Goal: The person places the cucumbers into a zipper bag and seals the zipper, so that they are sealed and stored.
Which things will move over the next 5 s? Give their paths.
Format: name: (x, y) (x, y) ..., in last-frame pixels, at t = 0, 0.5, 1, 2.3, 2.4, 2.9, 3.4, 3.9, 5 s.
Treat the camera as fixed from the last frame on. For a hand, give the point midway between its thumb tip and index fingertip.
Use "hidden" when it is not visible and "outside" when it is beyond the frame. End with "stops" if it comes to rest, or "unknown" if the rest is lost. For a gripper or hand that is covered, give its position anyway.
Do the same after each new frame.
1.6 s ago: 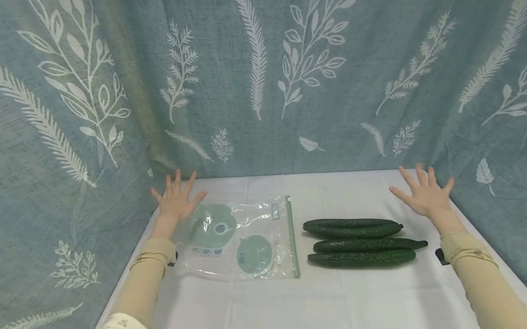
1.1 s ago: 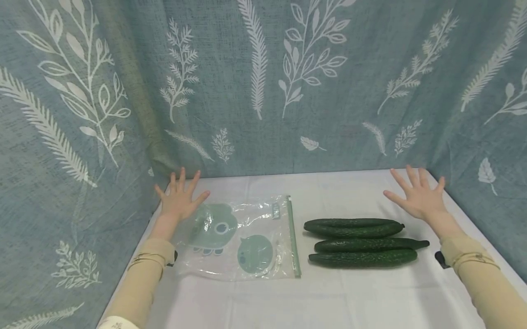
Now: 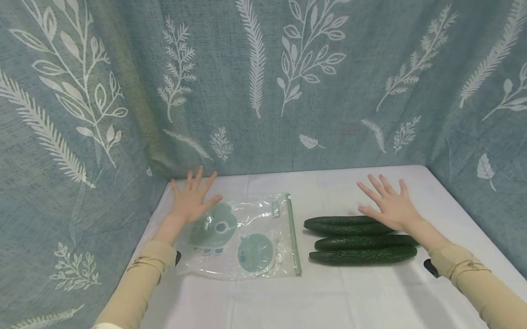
right hand: (345, 194) (333, 205) (319, 216) (293, 251) (292, 252) (286, 258) (279, 260) stops

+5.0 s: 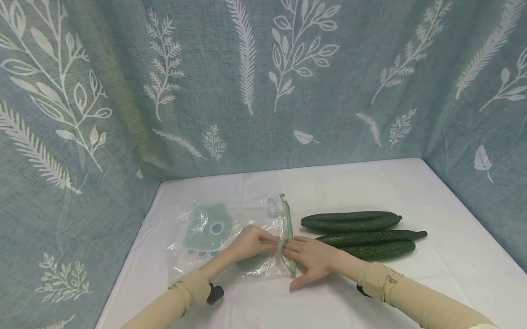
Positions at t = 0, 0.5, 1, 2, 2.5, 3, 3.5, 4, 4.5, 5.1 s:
left hand: (268, 242) (265, 237) (262, 232) stops
right hand: (275, 263) (275, 261) (274, 261) (276, 259) (290, 249) (310, 236) (334, 226) (347, 240) (355, 248) (354, 254)

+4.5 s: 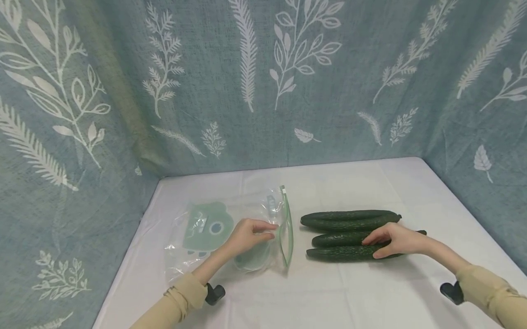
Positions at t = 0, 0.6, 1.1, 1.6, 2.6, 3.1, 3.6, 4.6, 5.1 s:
dark green cucumber: (361, 253) (360, 255) (361, 255) (360, 255) (358, 252) (356, 245) (350, 244) (327, 243) (313, 243)
right hand: (354, 247) (353, 253) (355, 254) (355, 253) (354, 249) (353, 243) (347, 241) (324, 239) (309, 239)

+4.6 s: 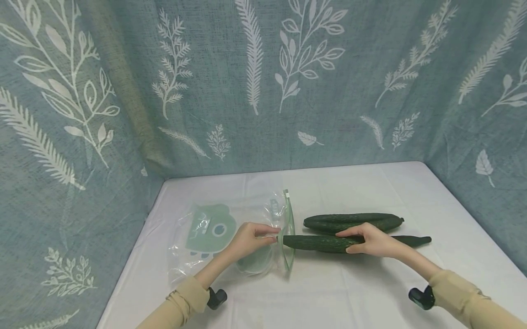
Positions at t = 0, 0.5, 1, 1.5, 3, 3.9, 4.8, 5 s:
dark green cucumber: (330, 244) (316, 243) (303, 246) (286, 245) (254, 248) (248, 247) stops
right hand: (327, 240) (313, 240) (299, 242) (283, 241) (252, 243) (246, 241) (262, 238) (265, 236)

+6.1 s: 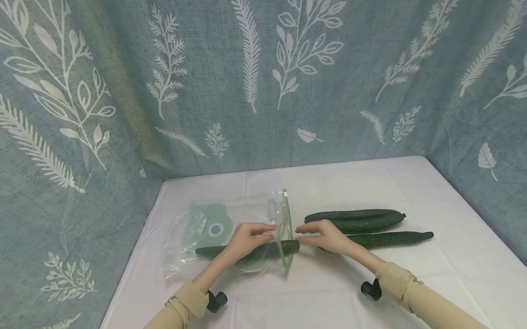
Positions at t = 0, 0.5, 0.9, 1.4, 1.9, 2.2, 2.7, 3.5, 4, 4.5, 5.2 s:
right hand: (286, 233) (295, 235) (305, 234) (316, 234) (328, 233) (339, 232) (359, 231) (384, 237) stops

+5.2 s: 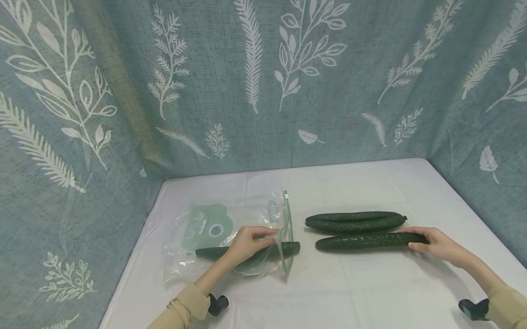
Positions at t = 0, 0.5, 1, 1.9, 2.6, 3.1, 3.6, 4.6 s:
dark green cucumber with narrow neck: (373, 240) (367, 237) (355, 234) (327, 232) (306, 233) (293, 234) (280, 235) (257, 235)
right hand: (386, 235) (381, 232) (369, 230) (342, 228) (324, 228) (313, 229) (302, 228) (276, 229)

